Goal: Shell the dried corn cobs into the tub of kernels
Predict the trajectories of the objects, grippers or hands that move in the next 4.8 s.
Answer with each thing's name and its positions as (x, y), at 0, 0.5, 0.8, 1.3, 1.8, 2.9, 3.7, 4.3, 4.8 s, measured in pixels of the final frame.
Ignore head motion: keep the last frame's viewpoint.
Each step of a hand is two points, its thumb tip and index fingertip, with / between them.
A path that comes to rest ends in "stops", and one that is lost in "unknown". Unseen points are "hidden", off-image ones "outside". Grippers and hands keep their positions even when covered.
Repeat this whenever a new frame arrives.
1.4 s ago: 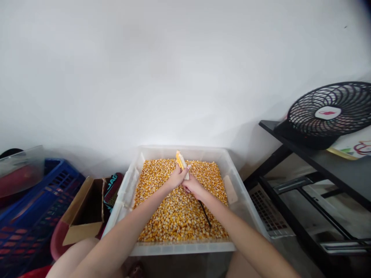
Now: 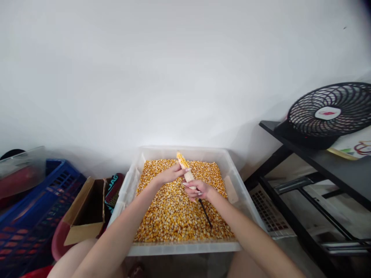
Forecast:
left hand: (189, 170)/(189, 172) (189, 168)/(189, 171) (189, 166)/(189, 171) (188, 166)/(188, 171) (188, 166)/(187, 171) (182, 157)/(185, 164) (191, 167)/(187, 166) (192, 175)/(190, 168) (189, 165)/(187, 168)

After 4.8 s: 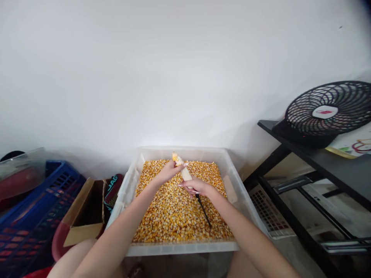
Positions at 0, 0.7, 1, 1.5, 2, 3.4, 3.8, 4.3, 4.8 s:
left hand: (186, 165)/(185, 169) (184, 167)/(187, 166) (179, 159)/(185, 158) (183, 162)/(186, 162) (179, 155)/(182, 160) (184, 163)/(180, 166) (181, 160)/(185, 163) (179, 156)/(181, 161) (177, 155)/(180, 158)
right hand: (180, 186)/(186, 186) (187, 187)/(187, 187) (186, 187)/(187, 189) (184, 187)/(183, 189) (180, 185)/(185, 190) (184, 191)/(188, 191) (188, 190)/(190, 191) (177, 185)/(183, 191) (173, 181)/(179, 183)

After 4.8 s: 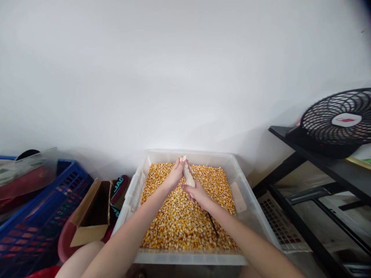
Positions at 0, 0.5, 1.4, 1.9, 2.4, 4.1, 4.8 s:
dried corn cob: (188, 175) (189, 180) (186, 180) (187, 188) (186, 190) (188, 186) (189, 185)
left hand: (186, 159)/(188, 162) (186, 159)/(191, 165) (183, 157)/(192, 165) (184, 162)/(189, 163) (186, 164)/(189, 162) (186, 164)/(194, 171) (189, 163)/(194, 181)
right hand: (181, 186)/(186, 188) (184, 194)/(192, 200) (191, 176)/(191, 171) (189, 165)/(182, 163) (188, 167)/(183, 169) unknown

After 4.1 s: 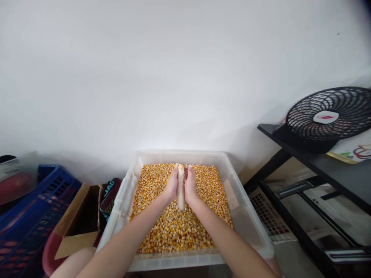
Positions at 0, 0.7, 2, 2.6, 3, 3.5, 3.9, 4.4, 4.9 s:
dried corn cob: (181, 187) (181, 186) (182, 185) (182, 187) (183, 185) (181, 180) stops
left hand: (178, 164)/(186, 171) (180, 164)/(186, 182) (183, 167)/(188, 181) (183, 165)/(188, 182) (182, 165)/(188, 181) (181, 166)/(186, 179) (182, 167)/(186, 177) (184, 171)/(186, 171) (183, 170)/(185, 168)

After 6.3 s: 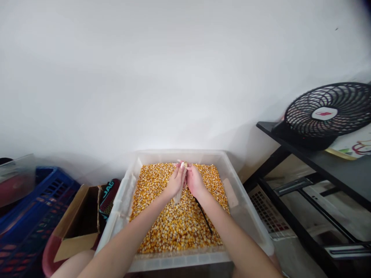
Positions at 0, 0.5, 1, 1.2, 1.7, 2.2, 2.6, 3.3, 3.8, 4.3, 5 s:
dried corn cob: (181, 185) (182, 180) (179, 186) (179, 187) (180, 187) (182, 181) (179, 186) (182, 179) (181, 179) (181, 179) (171, 183)
left hand: (184, 165)/(189, 172) (188, 170)/(189, 168) (184, 167)/(189, 169) (183, 168)/(186, 167) (186, 169)/(188, 167) (187, 171)/(189, 169) (185, 169)/(188, 169) (187, 173)/(189, 171) (185, 170)/(188, 168) (185, 171)/(187, 169) (169, 157)/(173, 171)
right hand: (187, 168)/(181, 164) (187, 169)/(185, 167) (189, 169)/(183, 165) (188, 168)/(182, 166) (189, 169)/(185, 166) (187, 170)/(185, 166) (190, 168)/(185, 165) (187, 170)/(187, 170) (189, 171)/(188, 167) (188, 171)/(187, 168) (188, 165)/(184, 163)

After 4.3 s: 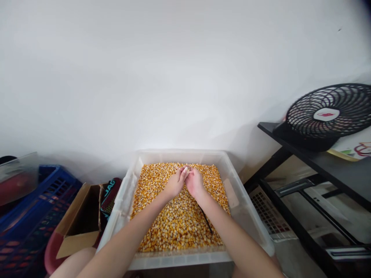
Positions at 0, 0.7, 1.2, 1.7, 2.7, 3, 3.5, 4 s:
dried corn cob: (182, 178) (172, 183) (172, 172) (170, 172) (172, 167) (171, 169) stops
left hand: (186, 171)/(188, 169) (170, 157)/(173, 170) (167, 156)/(171, 162) (165, 164)/(169, 166) (162, 165)/(165, 170) (160, 166)/(164, 171) (160, 167)/(161, 170) (159, 167)/(158, 171)
right hand: (188, 171)/(187, 168) (189, 165)/(185, 163) (169, 181)/(168, 174) (169, 180)/(168, 171) (178, 178)/(176, 166) (177, 178)/(175, 167) stops

